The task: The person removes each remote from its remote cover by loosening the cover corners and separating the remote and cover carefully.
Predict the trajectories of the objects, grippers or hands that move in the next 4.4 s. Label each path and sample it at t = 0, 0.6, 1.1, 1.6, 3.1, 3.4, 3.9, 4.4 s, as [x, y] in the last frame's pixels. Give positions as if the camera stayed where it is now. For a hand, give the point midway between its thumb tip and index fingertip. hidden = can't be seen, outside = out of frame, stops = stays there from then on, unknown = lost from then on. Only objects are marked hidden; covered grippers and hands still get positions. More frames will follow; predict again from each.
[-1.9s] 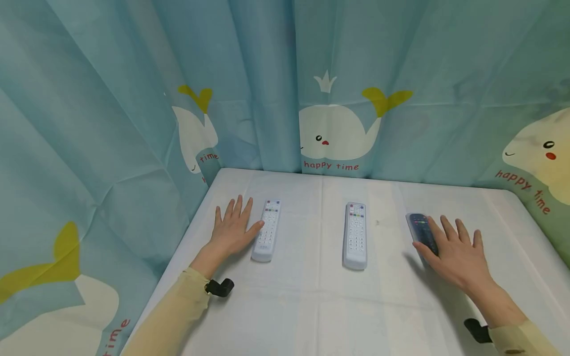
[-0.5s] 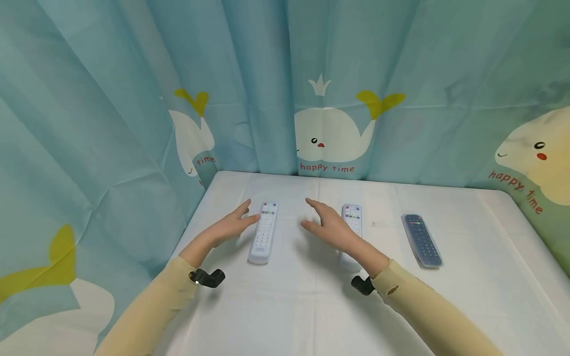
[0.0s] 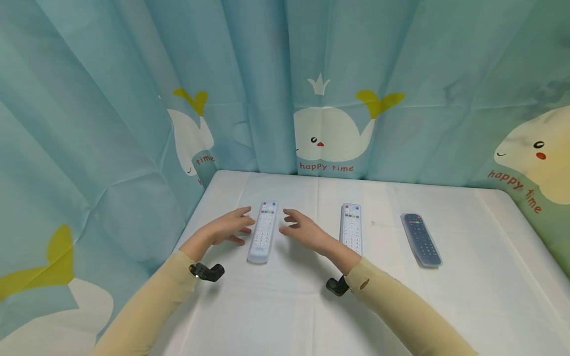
white remote control: [263, 232] [263, 232] [263, 232] [263, 233] [264, 225] [267, 219] [272, 213] [274, 206]
translucent silicone remote cover: [263, 234] [263, 234] [263, 234] [262, 235] [264, 227] [267, 221] [272, 215] [274, 208]
left hand: [252, 215] [253, 221] [255, 225] [257, 226] [257, 218] [261, 212] [265, 208] [266, 202]
right hand: [282, 219] [276, 224] [275, 226] [274, 228] [273, 218] [276, 212] [279, 208] [280, 202]

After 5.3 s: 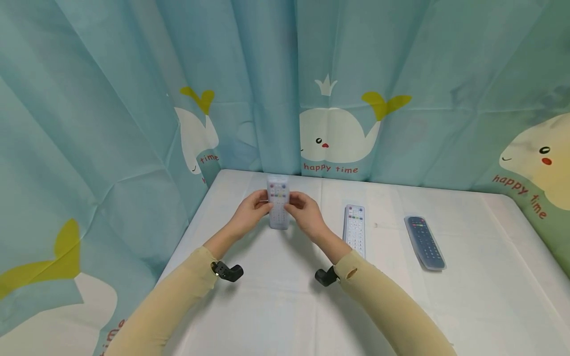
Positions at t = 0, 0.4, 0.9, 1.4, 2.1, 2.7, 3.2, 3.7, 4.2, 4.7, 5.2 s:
white remote control: [278, 203] [277, 206] [273, 212] [266, 225] [269, 243] [273, 248] [278, 232] [281, 219] stops
translucent silicone remote cover: [278, 205] [277, 208] [274, 213] [266, 225] [269, 243] [273, 248] [278, 233] [281, 220] stops
left hand: [272, 199] [270, 202] [265, 207] [265, 219] [265, 232] [271, 234] [275, 217] [276, 209] [275, 204] [275, 202] [276, 199]
right hand: [285, 200] [283, 203] [280, 212] [277, 225] [287, 230] [283, 234] [285, 223] [287, 211] [287, 206] [287, 206] [289, 185]

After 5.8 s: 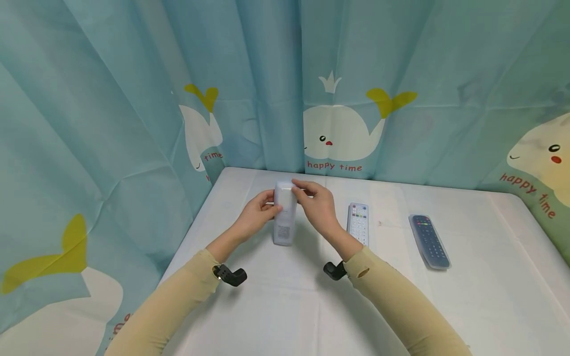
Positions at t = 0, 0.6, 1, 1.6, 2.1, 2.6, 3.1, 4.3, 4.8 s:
left hand: [280, 199] [280, 201] [280, 202] [278, 204] [279, 203] [279, 204] [279, 204] [276, 185] [273, 194]
right hand: [293, 185] [294, 184] [294, 185] [292, 188] [290, 190] [288, 192] [290, 192] [286, 195] [285, 197]

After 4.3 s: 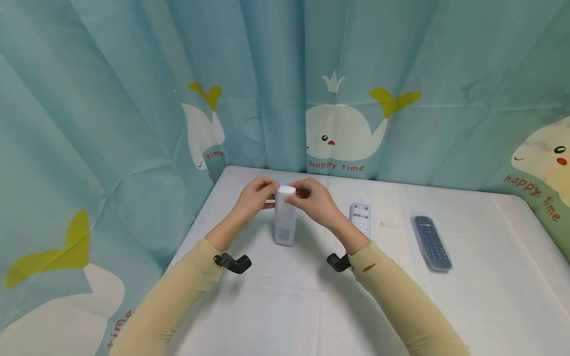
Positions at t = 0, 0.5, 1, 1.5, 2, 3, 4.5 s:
white remote control: [285, 216] [285, 216] [286, 215] [286, 214] [289, 214] [296, 199] [288, 214]
translucent silicone remote cover: [285, 219] [284, 221] [284, 224] [285, 225] [286, 227] [288, 237] [286, 227]
left hand: [277, 184] [275, 193] [275, 214] [275, 210] [278, 204] [302, 208] [277, 210]
right hand: [287, 194] [287, 197] [287, 197] [291, 193] [298, 190] [301, 191] [294, 188]

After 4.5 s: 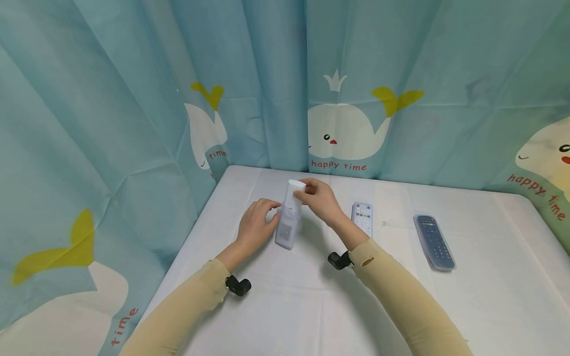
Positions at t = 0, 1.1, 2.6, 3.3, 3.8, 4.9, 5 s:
white remote control: [290, 214] [291, 214] [297, 204] [293, 202] [290, 206] [288, 213] [288, 213]
left hand: [279, 210] [278, 219] [300, 217] [299, 224] [292, 220] [275, 216] [274, 215]

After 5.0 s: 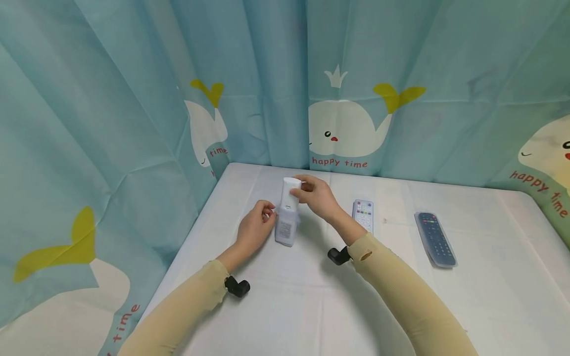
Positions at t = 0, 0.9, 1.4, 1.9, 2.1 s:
white remote control: [289, 211] [289, 210] [292, 207] [297, 201] [297, 205]
left hand: [275, 212] [277, 214] [277, 216] [286, 224] [290, 221]
right hand: [291, 184] [292, 185] [297, 178] [304, 173] [303, 175]

